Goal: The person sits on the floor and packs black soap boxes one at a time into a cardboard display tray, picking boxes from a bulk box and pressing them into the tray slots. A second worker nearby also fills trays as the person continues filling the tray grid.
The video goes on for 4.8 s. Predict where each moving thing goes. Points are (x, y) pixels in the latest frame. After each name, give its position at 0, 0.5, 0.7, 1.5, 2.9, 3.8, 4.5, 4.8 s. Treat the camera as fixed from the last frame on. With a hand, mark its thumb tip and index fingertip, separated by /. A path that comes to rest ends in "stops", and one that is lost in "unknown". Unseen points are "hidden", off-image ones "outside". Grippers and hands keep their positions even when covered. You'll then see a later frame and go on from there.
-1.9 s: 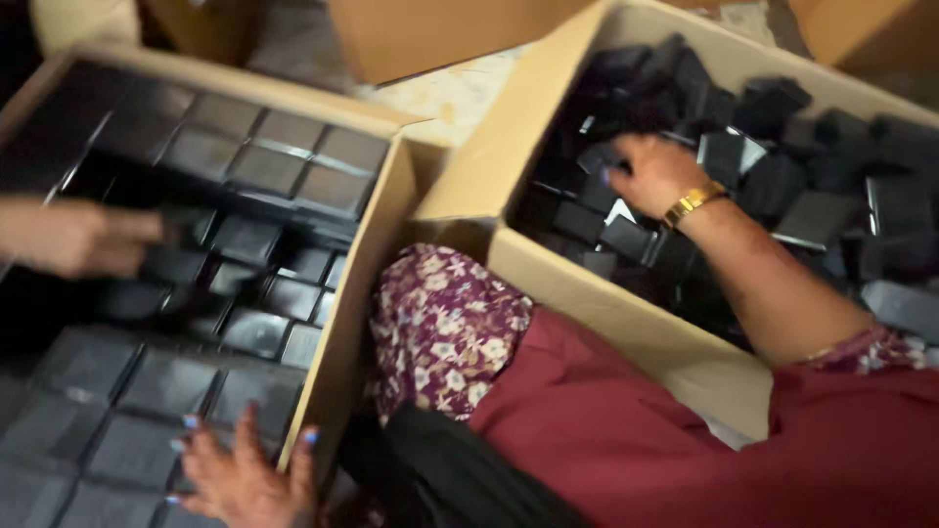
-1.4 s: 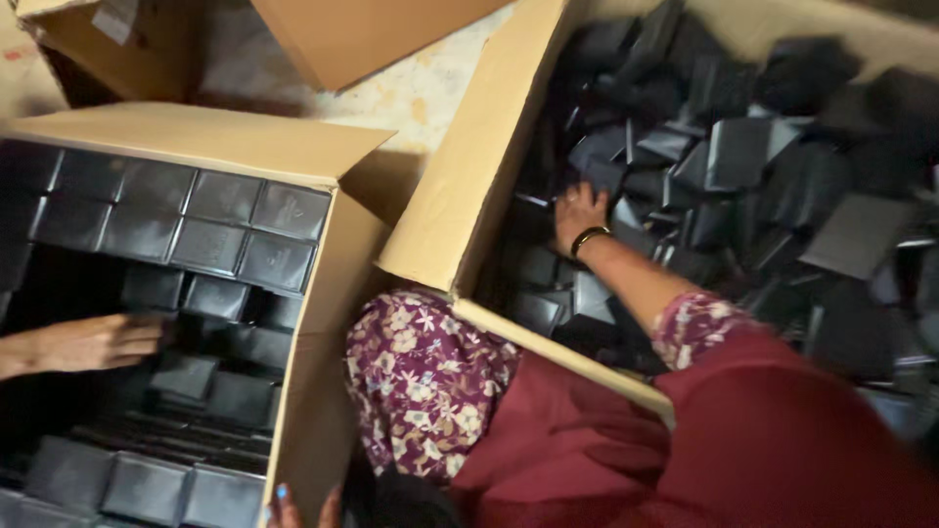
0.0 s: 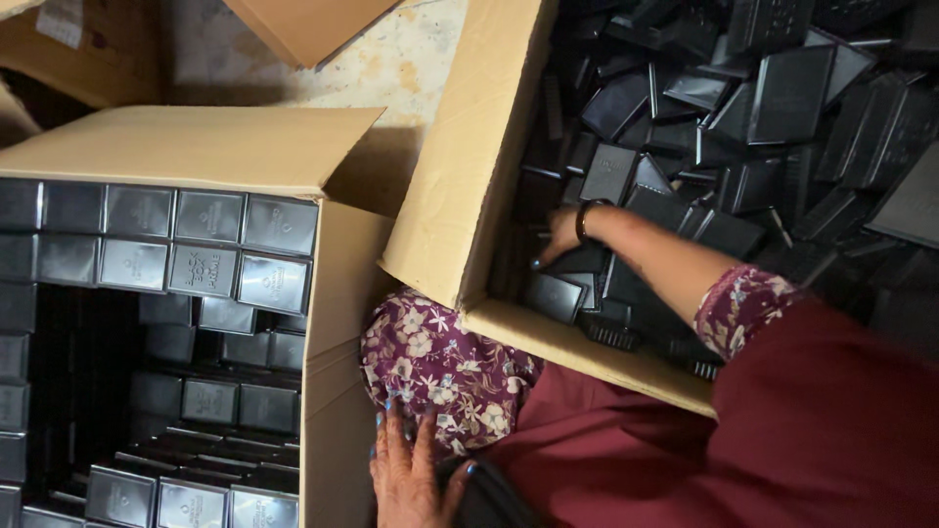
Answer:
stack of black soap boxes: hidden hidden (556, 183) (462, 401) (428, 438) (467, 427) outside outside
left hand: (469, 468)/(429, 400) (464, 466)/(406, 410) (453, 489)/(330, 465) (489, 424)/(396, 391) (479, 466)/(406, 418) (541, 437)/(425, 399) outside/(275, 474) (354, 482)/(260, 478)
right hand: (540, 269)/(560, 237) (540, 276)/(554, 228) (545, 226)/(582, 166) (531, 222)/(539, 210) (538, 231)/(552, 178) (480, 326)/(438, 315) (402, 511)/(307, 402) (154, 454)/(121, 419)

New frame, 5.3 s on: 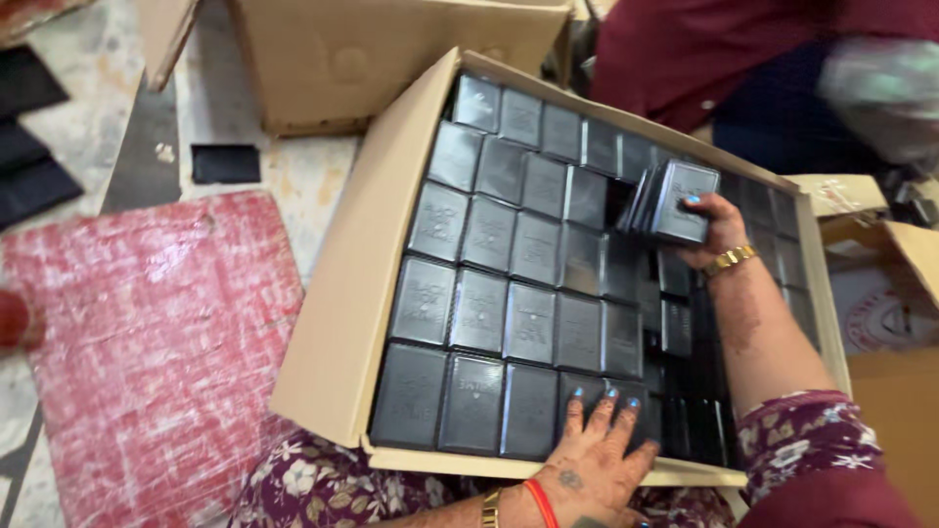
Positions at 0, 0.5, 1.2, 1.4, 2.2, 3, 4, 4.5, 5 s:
stack of black soap boxes: (672, 202) (637, 209) (623, 218) stops
left hand: (636, 522)/(651, 445) (643, 482)/(658, 451) (636, 518)/(648, 446) (619, 519)/(636, 440) outside/(623, 474) outside outside outside outside
right hand: (692, 200)/(667, 185) (660, 204)/(644, 204) (648, 214)/(650, 220) (725, 323)/(760, 286) outside outside outside outside outside

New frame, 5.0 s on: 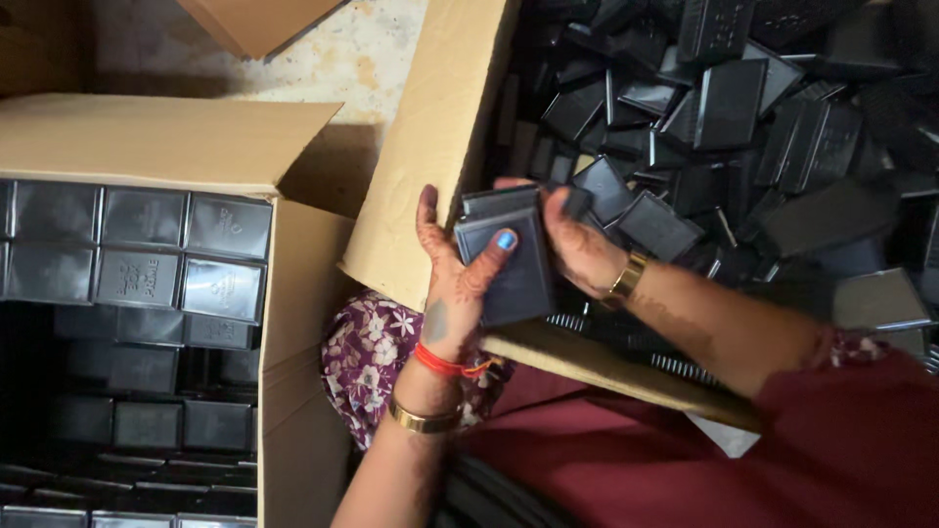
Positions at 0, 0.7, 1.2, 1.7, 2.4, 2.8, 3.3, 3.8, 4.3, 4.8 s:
stack of black soap boxes: (506, 257) (500, 271) outside (419, 475) (189, 402) (267, 389) (247, 418) (224, 470) stops
left hand: (516, 241)/(440, 188) (558, 264)/(444, 186) outside/(379, 446) (518, 419)/(390, 389) (57, 507)/(76, 451) (182, 425)/(149, 406) (290, 381)/(224, 381) (298, 419)/(233, 415) (509, 382)/(465, 320) (544, 352)/(521, 309)
right hand: (542, 226)/(512, 210) (497, 248)/(480, 215) (561, 274)/(513, 199) (437, 354)/(412, 314) (188, 354)/(195, 354) (246, 354)/(265, 354) (261, 361)/(282, 353) (463, 314)/(428, 261) (529, 194)/(537, 181) (505, 230)/(495, 202)

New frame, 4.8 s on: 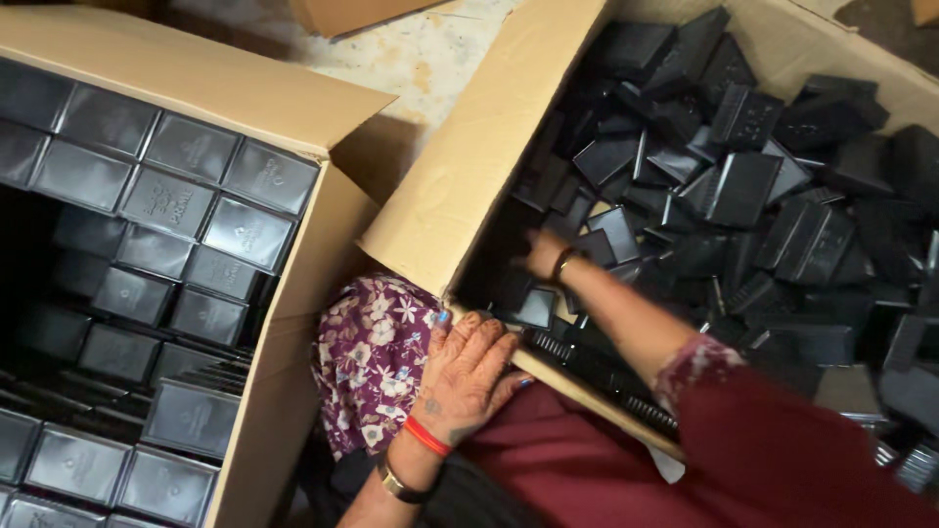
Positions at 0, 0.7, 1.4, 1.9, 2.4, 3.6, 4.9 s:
stack of black soap boxes: hidden (577, 262) (549, 245) (535, 251) (494, 268) (458, 432) (101, 334)
left hand: (526, 379)/(516, 333) (555, 343)/(490, 224) (560, 259)/(513, 213) (545, 263)/(498, 198) (482, 273)/(460, 211) (386, 440)/(440, 376) (303, 454)/(204, 426)
right hand: (508, 259)/(504, 230) (583, 290)/(604, 221) (588, 267)/(593, 220) (588, 234)/(566, 211) (504, 259)/(502, 233) (512, 428)/(433, 349) (91, 336)/(63, 320)

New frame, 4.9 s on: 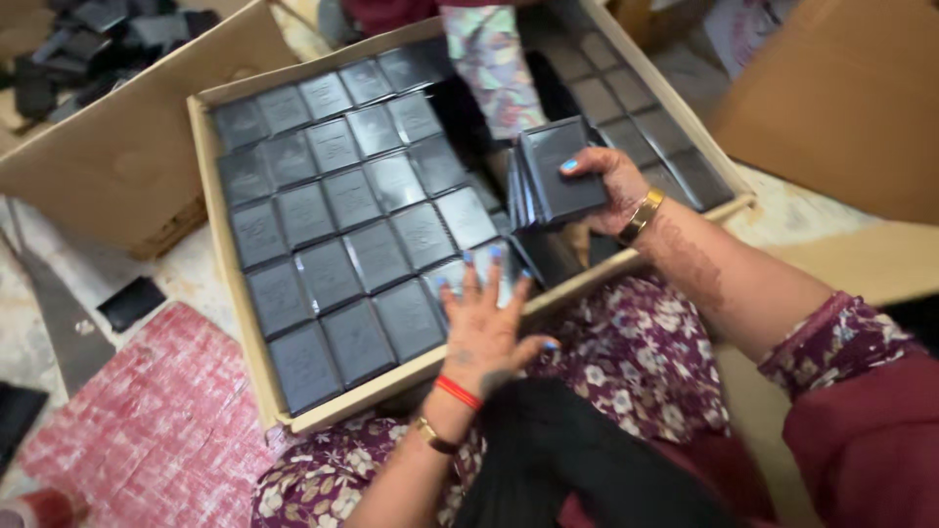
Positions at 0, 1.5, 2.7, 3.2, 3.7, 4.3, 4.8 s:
stack of black soap boxes: (555, 173) (506, 202) stops
stack of black soap boxes: hidden hidden (737, 449) (805, 412) (807, 394) outside (632, 422)
left hand: (560, 343)/(532, 267) (562, 339)/(539, 280) (588, 383)/(595, 326) (589, 386)/(594, 329) (629, 408)/(640, 348) (756, 464)/(766, 321) (624, 454)/(615, 373)
right hand: (570, 168)/(539, 151) (680, 248)/(705, 180) (737, 438)/(741, 450) (805, 401)/(797, 397) (812, 377)/(798, 369) outside (683, 468)/(680, 427)

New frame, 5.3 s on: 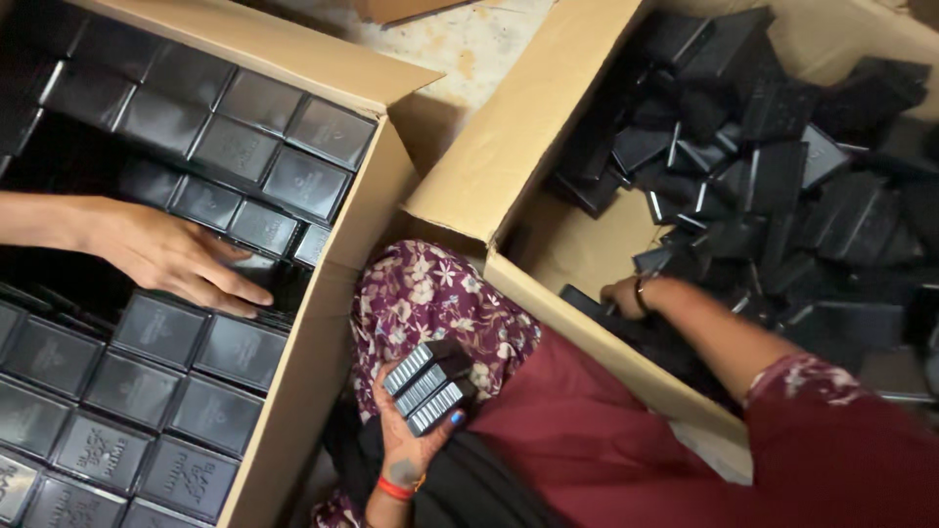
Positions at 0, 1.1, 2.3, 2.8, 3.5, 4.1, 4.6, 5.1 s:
stack of black soap boxes: (430, 386) (424, 387) (399, 465) (396, 389) (116, 235) (74, 289) hidden hidden
black soap box: hidden hidden hidden hidden hidden hidden (605, 274) (583, 214)
left hand: (456, 420)/(401, 363) (442, 408)/(393, 353) (407, 475)/(365, 357) (447, 407)/(366, 324) outside/(18, 499) (340, 459)/(299, 393) (555, 274)/(559, 239) (568, 250)/(518, 193)
right hand: (619, 309)/(605, 300) (568, 239)/(570, 209) (497, 324)/(442, 316) (470, 412)/(427, 294) (129, 225)/(138, 224) (210, 315)/(195, 258) (630, 239)/(646, 235) (578, 242)/(584, 231)

